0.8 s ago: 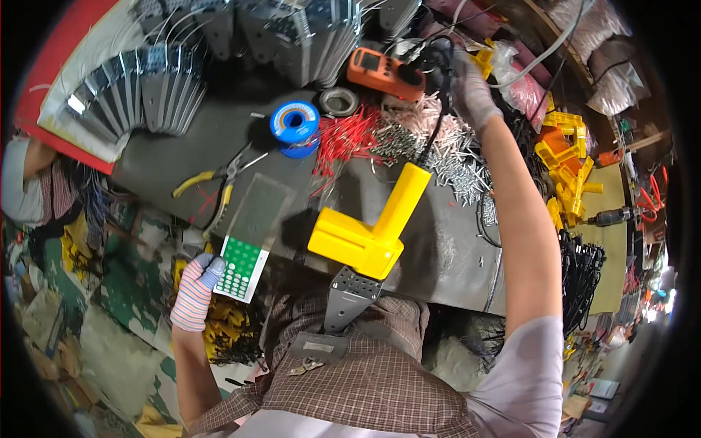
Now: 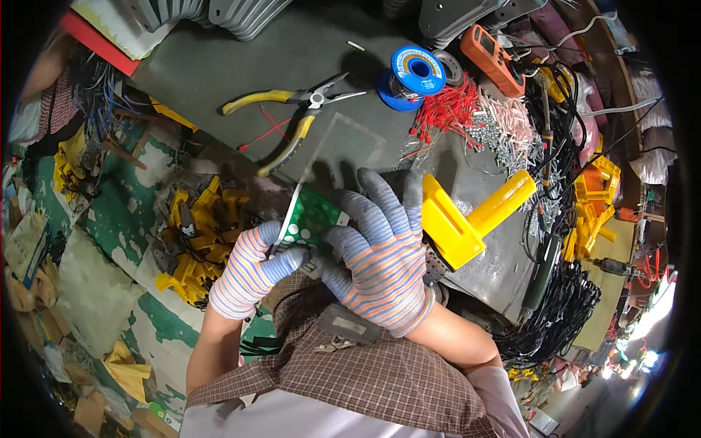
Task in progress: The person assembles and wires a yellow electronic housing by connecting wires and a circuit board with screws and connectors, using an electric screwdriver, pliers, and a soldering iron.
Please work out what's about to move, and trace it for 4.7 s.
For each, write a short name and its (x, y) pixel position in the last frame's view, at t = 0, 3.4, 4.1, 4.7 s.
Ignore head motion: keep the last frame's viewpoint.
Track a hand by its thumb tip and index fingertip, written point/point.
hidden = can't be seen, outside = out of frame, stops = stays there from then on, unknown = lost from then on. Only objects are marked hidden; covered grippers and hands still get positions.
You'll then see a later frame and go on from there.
grey heating plate with white wires: hidden hidden (457, 238) (428, 233)
left hand: (302, 258)/(308, 238) (224, 29)/(191, 19) (443, 279)/(462, 250) (469, 265)/(470, 253)
right hand: (326, 262)/(336, 237) (509, 264)/(526, 243) (499, 274)/(504, 264) (487, 278)/(491, 268)

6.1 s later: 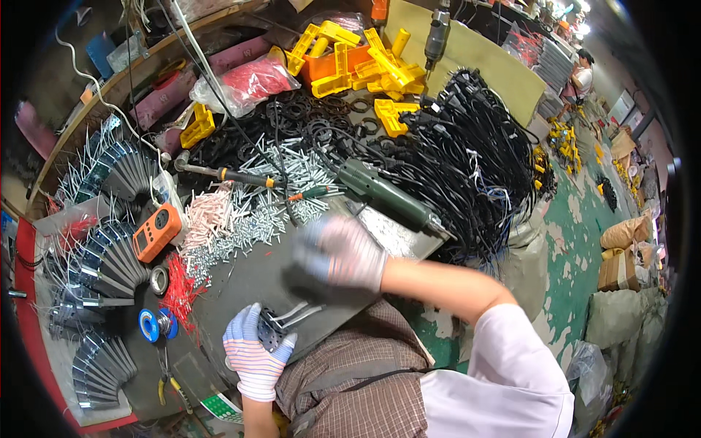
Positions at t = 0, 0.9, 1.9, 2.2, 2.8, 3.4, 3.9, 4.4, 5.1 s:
yellow plastic housing half: hidden (262, 245) (205, 320) (203, 327) (202, 323) (233, 288) (261, 283) (269, 285) (266, 292)
black and orange soldering iron: (232, 175) (232, 175) (176, 178) (179, 172) (186, 184) (192, 197) stops
left hand: (293, 338)/(256, 308) (229, 311)/(228, 280) (209, 356)/(200, 333) (212, 364)/(194, 342) (210, 360)/(194, 339) (238, 324)/(214, 303) (260, 315)/(239, 300) (263, 324)/(239, 306) (262, 332)/(237, 316)
right hand: (300, 252)/(302, 243) (284, 259)/(275, 240) (185, 202)/(192, 190) (190, 228)/(189, 213) (178, 201)/(174, 187) (312, 185)/(311, 179) (298, 218)/(297, 212) (302, 276)/(301, 266) (281, 291)/(281, 271)

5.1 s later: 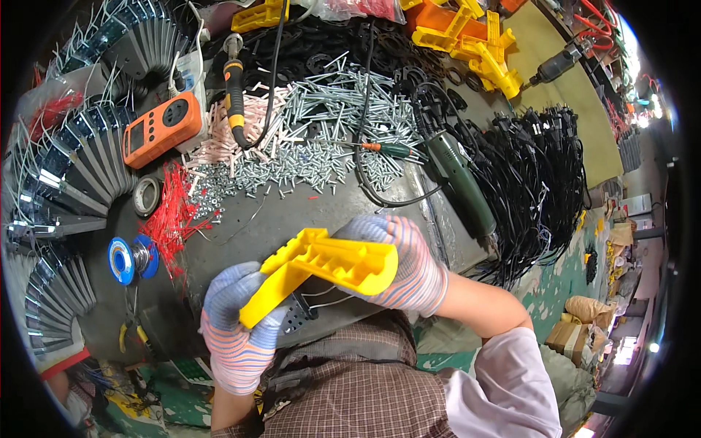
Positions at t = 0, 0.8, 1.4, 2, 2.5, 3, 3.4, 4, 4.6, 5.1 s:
grey heating plate with white wires: (294, 314) (294, 314) (289, 312) (284, 309) (289, 306) (294, 301) (300, 308) (294, 307) (285, 300) (287, 306)
yellow plastic housing half: (307, 261) (254, 255) (297, 253) (356, 275) (327, 264) (334, 264) (334, 270) stops
green electric screwdriver: (462, 186) (462, 186) (462, 186) (462, 186) (462, 186) (462, 186) (462, 186) (451, 168) (487, 258) (471, 246)
left hand: (282, 306)/(256, 283) (254, 308)/(218, 286) (297, 301)/(262, 282) (322, 330)/(278, 275) (326, 319)/(287, 275) (326, 312)/(295, 269) (338, 310)/(307, 273) (327, 305)/(302, 270) stops
right hand: (336, 269)/(336, 238) (331, 133)/(330, 124) (312, 274)/(324, 258) (380, 309)/(378, 268) (343, 288)/(341, 255) (330, 320)/(349, 260) (349, 338)/(359, 265) (453, 199)/(467, 150) (526, 227)/(508, 205) (511, 218)/(491, 195)

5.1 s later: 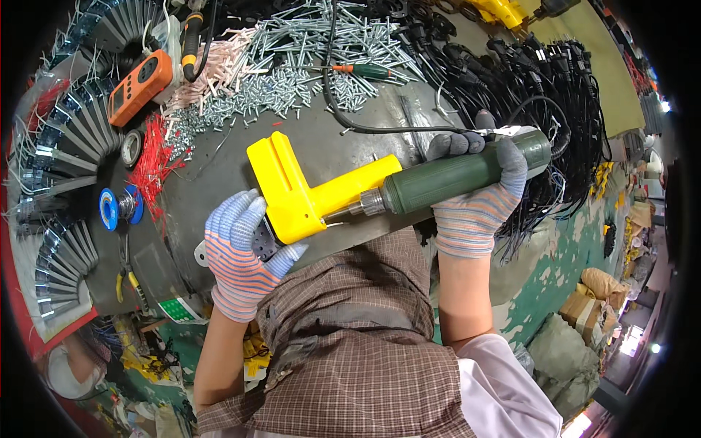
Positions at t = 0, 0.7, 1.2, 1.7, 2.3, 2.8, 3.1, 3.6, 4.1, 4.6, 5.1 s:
grey heating plate with white wires: (261, 241) (264, 248) (275, 240) (248, 237) (248, 237) (256, 226) (255, 226) (254, 226) (251, 223) (262, 242) (257, 253)
yellow plastic housing half: (298, 201) (300, 208) (308, 207) (305, 209) (305, 209) (305, 209) (305, 209) (305, 209) (305, 209) (308, 209) (313, 216)
green electric screwdriver: (460, 175) (458, 184) (459, 185) (461, 184) (460, 185) (462, 186) (464, 189) (461, 187) (469, 183) (455, 155) (446, 155)
left hand: (301, 245)/(265, 202) (303, 253)/(268, 211) (307, 253)/(274, 204) (198, 153)/(193, 143) (195, 154)/(196, 144) (278, 251)/(267, 251) (284, 251)/(272, 253) (285, 251)/(274, 244) (266, 248)/(258, 235) (276, 220)/(259, 150) (257, 206)/(247, 160)
right hand: (509, 144)/(484, 118) (506, 150)/(483, 129) (514, 158)/(486, 131) (514, 155)/(484, 128) (515, 155)/(486, 128) (521, 156)/(489, 126) (523, 160)/(492, 136) (519, 160)/(493, 137) (526, 154)/(496, 126) (507, 120)/(480, 101) (492, 115)/(466, 98)

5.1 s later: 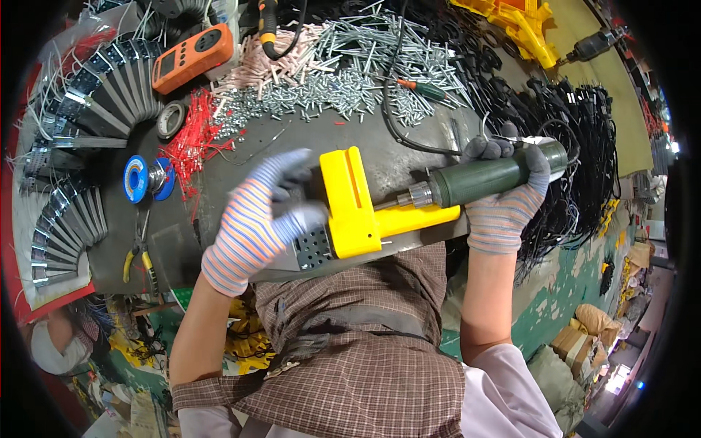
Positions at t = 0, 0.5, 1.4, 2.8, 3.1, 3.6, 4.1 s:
grey heating plate with white wires: (301, 250) (301, 250) (293, 239) (293, 244) (297, 242) (289, 234) (280, 226)
yellow plastic housing half: (358, 219) (358, 219) (356, 220) (357, 219) (354, 217) (249, 272) (361, 207)
green electric screwdriver: (490, 176) (489, 175) (490, 179) (488, 177) (532, 135) (470, 117) (470, 117)
left hand: (309, 201)/(303, 153) (253, 123)/(250, 109) (309, 231)/(298, 224) (315, 230)/(310, 219) (319, 264)/(295, 218) (221, 205)/(228, 209) (244, 156)/(249, 155)
right hand: (533, 146)/(511, 128) (534, 144)/(511, 127) (538, 149)/(514, 132) (536, 146)/(513, 131) (545, 109)/(523, 103) (428, 174)/(437, 153) (388, 158)/(388, 140)

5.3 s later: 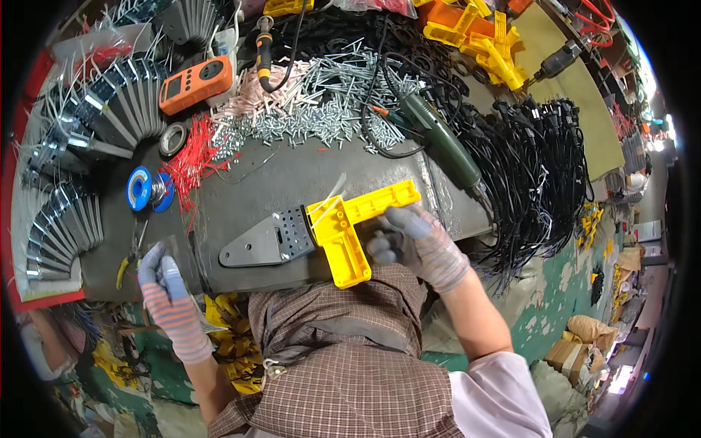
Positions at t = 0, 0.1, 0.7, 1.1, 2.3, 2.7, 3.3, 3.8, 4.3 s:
grey heating plate with white wires: (271, 240) (271, 240) (259, 245) (293, 246) (226, 246) (226, 246) (226, 246) (226, 246) hidden
yellow plastic housing half: (342, 224) (342, 224) (322, 244) (313, 237) stops
black power cord with plug: hidden hidden hidden hidden (442, 195) (422, 196) (416, 193) (422, 196) (426, 193)
left hand: (173, 257)/(172, 243) (191, 257)/(184, 241) (325, 273)/(332, 265) (318, 275)/(297, 230) (301, 227)/(324, 223) (364, 270)/(365, 258) (289, 243)/(279, 246) (253, 119)/(239, 117) (273, 227)/(261, 220)
right hand: (394, 208)/(379, 211) (405, 212)/(390, 217) (336, 207)/(347, 198) (490, 161)/(500, 150) (432, 194)/(428, 186) (328, 258)/(331, 235) (334, 256)/(331, 255) (341, 251)/(343, 244) (348, 234)/(350, 236)

